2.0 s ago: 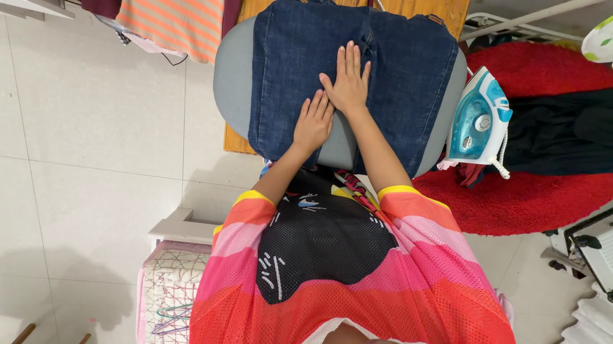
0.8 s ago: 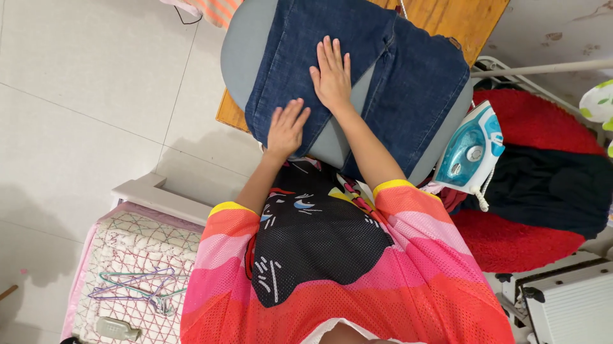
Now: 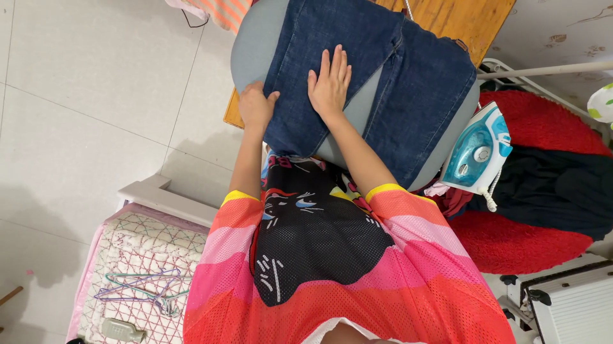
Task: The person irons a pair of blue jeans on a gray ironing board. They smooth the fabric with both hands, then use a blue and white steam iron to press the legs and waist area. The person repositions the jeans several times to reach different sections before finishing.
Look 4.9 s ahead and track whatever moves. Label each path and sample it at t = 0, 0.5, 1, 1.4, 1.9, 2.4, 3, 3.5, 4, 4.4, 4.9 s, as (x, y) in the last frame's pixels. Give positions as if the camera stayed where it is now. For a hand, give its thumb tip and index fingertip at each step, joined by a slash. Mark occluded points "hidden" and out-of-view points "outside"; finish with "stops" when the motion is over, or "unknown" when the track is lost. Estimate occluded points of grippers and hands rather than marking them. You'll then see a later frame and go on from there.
blue jeans: (379, 55) (378, 56) (377, 59) (376, 58) (377, 61) (376, 62) (370, 61) (366, 65) (365, 64) stops
left hand: (277, 94)/(262, 87) (268, 87)/(257, 88) (263, 86)/(255, 82) (253, 111)/(250, 112) (256, 113)/(252, 113) (303, 100)/(306, 80) (297, 58)/(295, 27) outside (271, 1)/(277, 6) outside outside
right hand: (313, 72)/(327, 51) (309, 79)/(322, 61) (291, 148)/(291, 108) (290, 146)/(290, 109) (291, 132)/(299, 100) (304, 115)/(308, 92) (313, 70)/(332, 43) (313, 66)/(337, 47) (316, 65)/(342, 47) (313, 65)/(347, 47) (311, 62)/(341, 40)

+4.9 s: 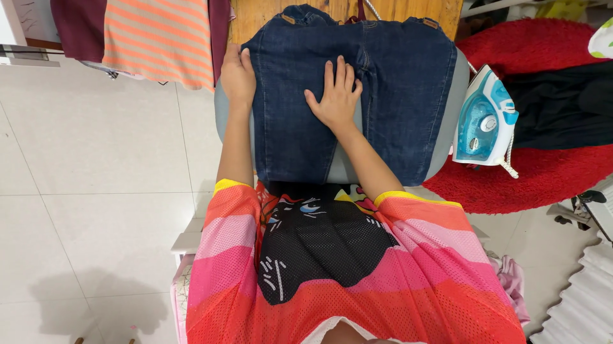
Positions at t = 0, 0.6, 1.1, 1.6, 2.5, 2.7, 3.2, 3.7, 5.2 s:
blue jeans: (354, 75) (356, 75) (366, 74) (367, 73) (368, 73) (369, 73) (363, 77) (367, 75) (369, 75)
left hand: (244, 50)/(242, 52) (296, 97)/(289, 76) (305, 106)/(291, 82) (310, 107)/(291, 81) (310, 106)/(286, 81) (308, 103)/(287, 80) (258, 43)/(252, 50) (272, 46)/(266, 60) (293, 56)/(297, 56)
right hand: (308, 92)/(329, 62) (308, 85)/(309, 65) (310, 91)/(308, 72) (296, 84)/(285, 69) (293, 83)/(289, 58) (299, 81)/(297, 58) (313, 87)/(318, 61) stops

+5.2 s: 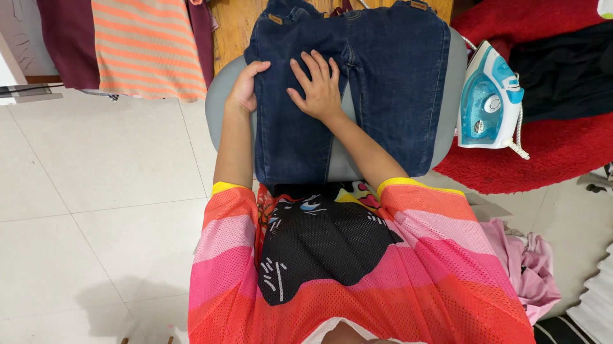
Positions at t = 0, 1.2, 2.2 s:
left hand: (265, 62)/(270, 61) (282, 63)/(278, 53) (240, 70)/(235, 58)

